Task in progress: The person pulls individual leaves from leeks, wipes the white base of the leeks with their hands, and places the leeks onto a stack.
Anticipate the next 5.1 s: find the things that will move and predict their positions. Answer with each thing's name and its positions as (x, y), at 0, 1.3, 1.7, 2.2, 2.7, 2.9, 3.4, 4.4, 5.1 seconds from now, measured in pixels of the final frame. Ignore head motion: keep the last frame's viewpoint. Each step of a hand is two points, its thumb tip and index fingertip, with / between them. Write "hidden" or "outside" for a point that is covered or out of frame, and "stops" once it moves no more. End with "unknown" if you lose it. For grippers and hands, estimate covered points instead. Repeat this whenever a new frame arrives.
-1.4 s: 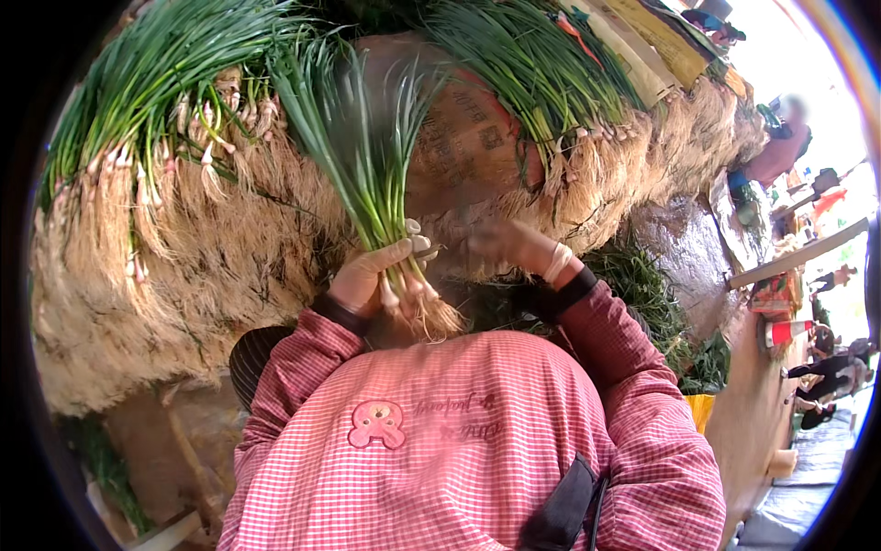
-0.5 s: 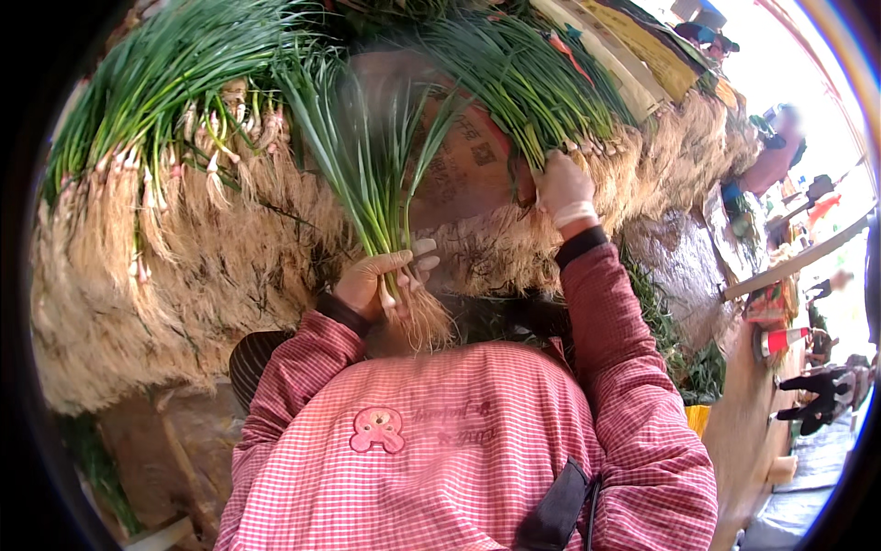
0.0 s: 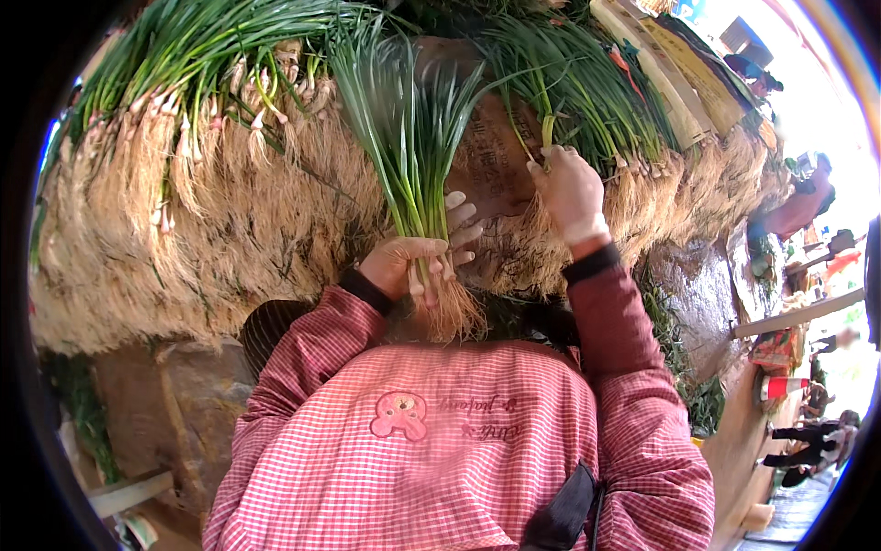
bunch of leeks: (417, 207) (401, 188) (401, 187) (405, 192) (404, 196) (409, 205) (405, 196) (402, 208) (408, 214)
thick leek with yellowish stem: (546, 127) (555, 132) (555, 132) (549, 135) (486, 193) (487, 200) (585, 154) (468, 195) (464, 214)
left hand: (441, 247)/(459, 198) (428, 223)/(435, 209) (427, 224)/(431, 212) (422, 233)/(439, 212) (429, 246)/(435, 251) (434, 254)/(440, 258) (434, 250)/(447, 225) (430, 238)/(449, 241) (439, 251)/(449, 263)
right hand: (532, 166)/(545, 156) (495, 213)/(499, 209) (444, 216)/(443, 210) (538, 178)/(553, 183) (445, 274)/(455, 264) (471, 216)/(466, 230) (595, 147)/(584, 132) (483, 265)/(482, 252) (512, 208)/(507, 202)

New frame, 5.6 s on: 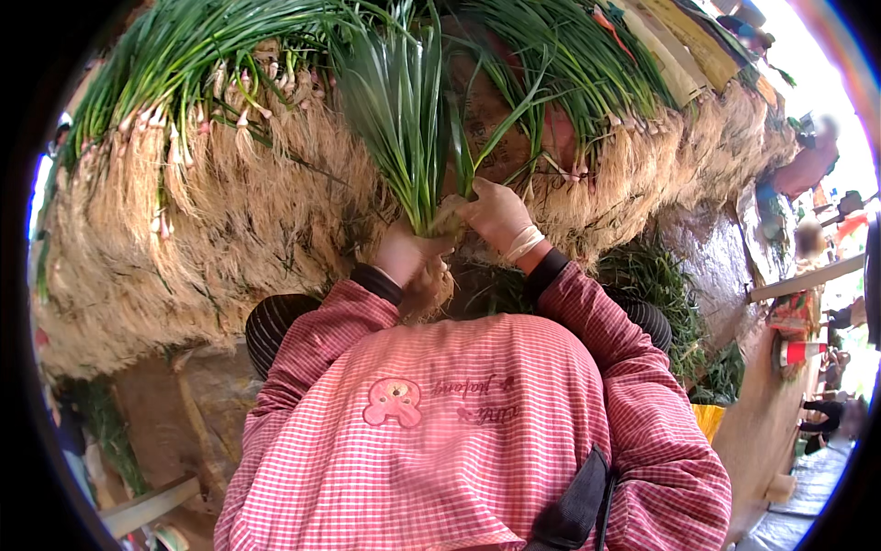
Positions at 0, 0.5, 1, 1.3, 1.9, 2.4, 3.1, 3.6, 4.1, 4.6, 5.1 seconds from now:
bunch of leeks: (416, 190) (412, 193) (409, 191) (411, 198) (412, 205) (417, 201) (421, 190) (391, 173) (409, 188) (401, 177) (358, 173)
thick leek with yellowish stem: (465, 176) (453, 182) (463, 173) (464, 187) (461, 199) (453, 193) hidden hidden hidden hidden hidden
small bunch of thin leeks: hidden hidden hidden hidden (538, 144) (538, 144) (539, 143) (497, 154) (488, 175) (487, 160) hidden
left hand: (451, 238)/(444, 222) (442, 227)/(452, 234) (430, 236)/(446, 245) (437, 238)/(449, 247) (428, 249)/(441, 256) (445, 235)/(455, 242) (444, 219)/(458, 209) (422, 202)/(426, 175) (438, 210)/(446, 215) (420, 204)/(440, 204) (361, 212)/(375, 205)
right hand: (459, 202)/(474, 197) (529, 168)/(522, 172) (452, 173)/(438, 179) (459, 205)/(451, 209) (457, 231)/(452, 231) (467, 240)/(465, 227) (524, 197)/(538, 188) (508, 207)/(504, 193) (491, 248)/(496, 244) (506, 206)/(508, 193) (537, 125)/(529, 104)

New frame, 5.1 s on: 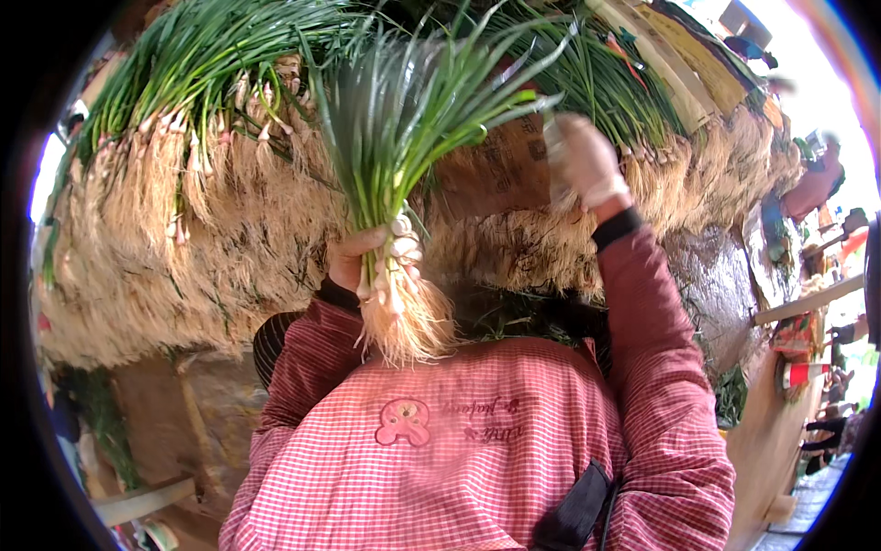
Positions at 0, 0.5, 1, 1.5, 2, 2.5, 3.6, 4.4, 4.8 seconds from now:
bunch of leeks: (379, 193) (402, 201) (417, 210) (421, 212) (432, 216) (439, 215) (411, 193) (423, 206) (422, 213)
thin leek: hidden hidden hidden hidden hidden hidden (520, 123) (466, 185) (465, 200)
left hand: (379, 232)/(393, 225) (410, 234)/(430, 228) (443, 247)/(456, 237) (443, 246)/(460, 247) (456, 257)/(462, 257) (465, 254)/(467, 247) (432, 230)/(457, 193) (450, 244)/(465, 250) (446, 248)/(459, 257)
right hand: (551, 152)/(544, 131) (503, 157)/(495, 146) (567, 228)/(566, 211) (502, 275)/(492, 275) (513, 258)/(511, 270) (536, 206)/(525, 207) (519, 157)/(524, 146) (475, 184)/(485, 185) (478, 244)/(482, 228)

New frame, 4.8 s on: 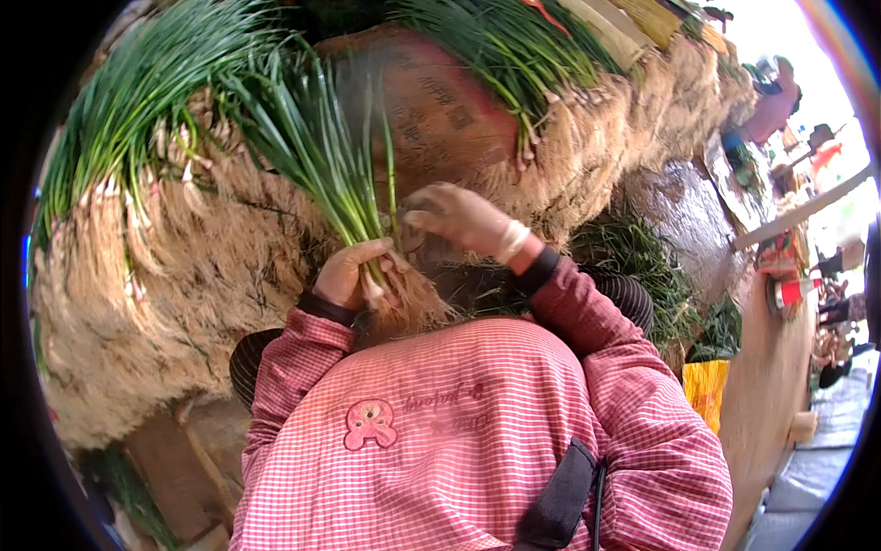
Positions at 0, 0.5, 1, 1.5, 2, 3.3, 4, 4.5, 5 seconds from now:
bunch of leeks: (351, 209) (337, 201) (353, 208) (344, 190) (323, 203) (333, 212) (315, 60) (176, 81) (59, 300)
left hand: (381, 239)/(398, 244) (373, 243)/(381, 216) (384, 235)/(398, 238) (365, 236)/(374, 255) (352, 255)/(365, 216) (361, 257)/(368, 232) (307, 73)/(322, 49) (192, 38)/(225, 14) unknown
right hand: (416, 227)/(419, 210) (523, 125)/(535, 118) (412, 224)/(422, 213) (383, 242)/(391, 231) (447, 263)/(443, 262) (489, 285)/(490, 273) (617, 210)/(589, 199) (473, 241)/(464, 231) (354, 168)/(293, 179)

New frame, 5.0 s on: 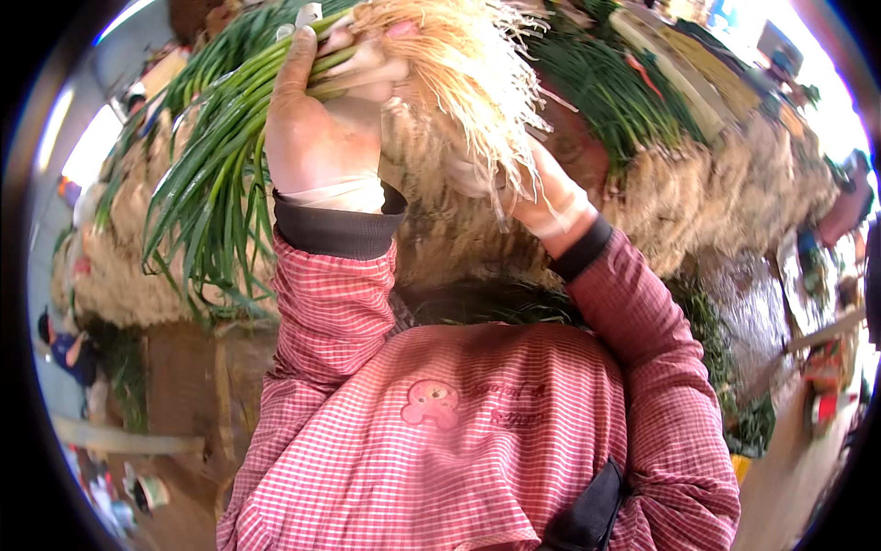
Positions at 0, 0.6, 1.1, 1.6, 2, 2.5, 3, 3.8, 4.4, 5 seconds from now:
bunch of leeks: (282, 90) (144, 286) (180, 257) (205, 248) (218, 248) (243, 239) (253, 235) (249, 248) (243, 262) (241, 269)
left hand: (300, 37)/(327, 40) (90, 272)/(101, 239) (144, 263)/(142, 264) (168, 269)/(169, 257) (180, 273)/(179, 275) (202, 257)/(206, 237) (211, 253)/(213, 241) (217, 255)/(221, 242) (214, 265)/(219, 255) (221, 255)/(222, 248)
right hand: (503, 132)/(461, 126) (390, 239)/(377, 207) (290, 227)/(278, 239) (389, 229)/(387, 210) (328, 200)/(336, 213) (311, 212)/(325, 208) (329, 216)/(330, 209) (344, 259)/(350, 254) (336, 235)/(340, 242) (319, 245)/(312, 241)

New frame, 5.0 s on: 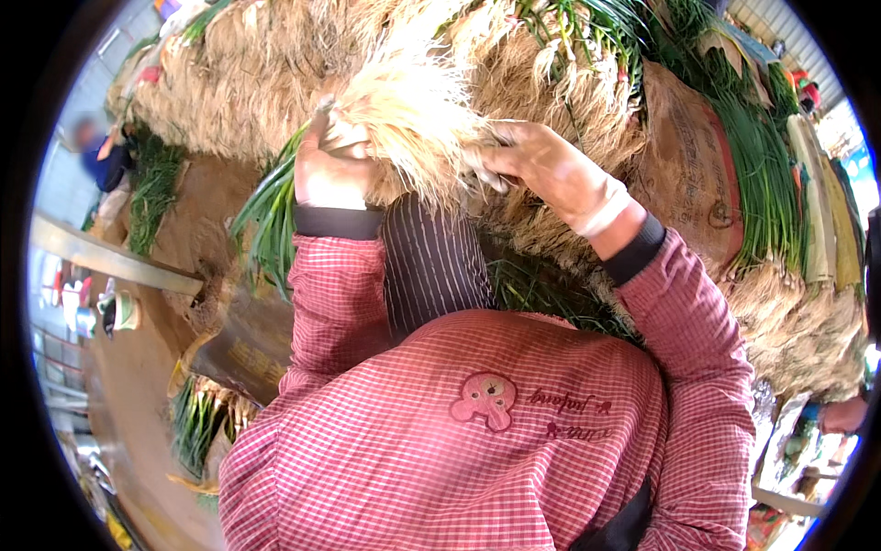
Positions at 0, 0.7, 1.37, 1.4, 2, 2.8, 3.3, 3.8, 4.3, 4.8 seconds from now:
bunch of leeks: (344, 138) (267, 207) (301, 307) (306, 306) (282, 258) (274, 245) (247, 262) (323, 313) (278, 279) hidden
left hand: (328, 113)/(333, 105) (259, 177)/(269, 168) (326, 304)/(334, 303) (331, 306)/(339, 305) (258, 247)/(278, 226) (273, 222)/(283, 210) (281, 257)/(287, 255) (360, 316)/(364, 317) (327, 258)/(326, 252) (549, 167)/(561, 156)
right hand: (472, 159)/(458, 149) (570, 217)/(575, 209) (603, 219)/(603, 208) (598, 217)/(599, 206) (364, 237)/(376, 234) (402, 231)/(409, 218) (463, 187)/(463, 188) (624, 222)/(618, 212) (651, 289)/(644, 277) (741, 237)/(751, 231)

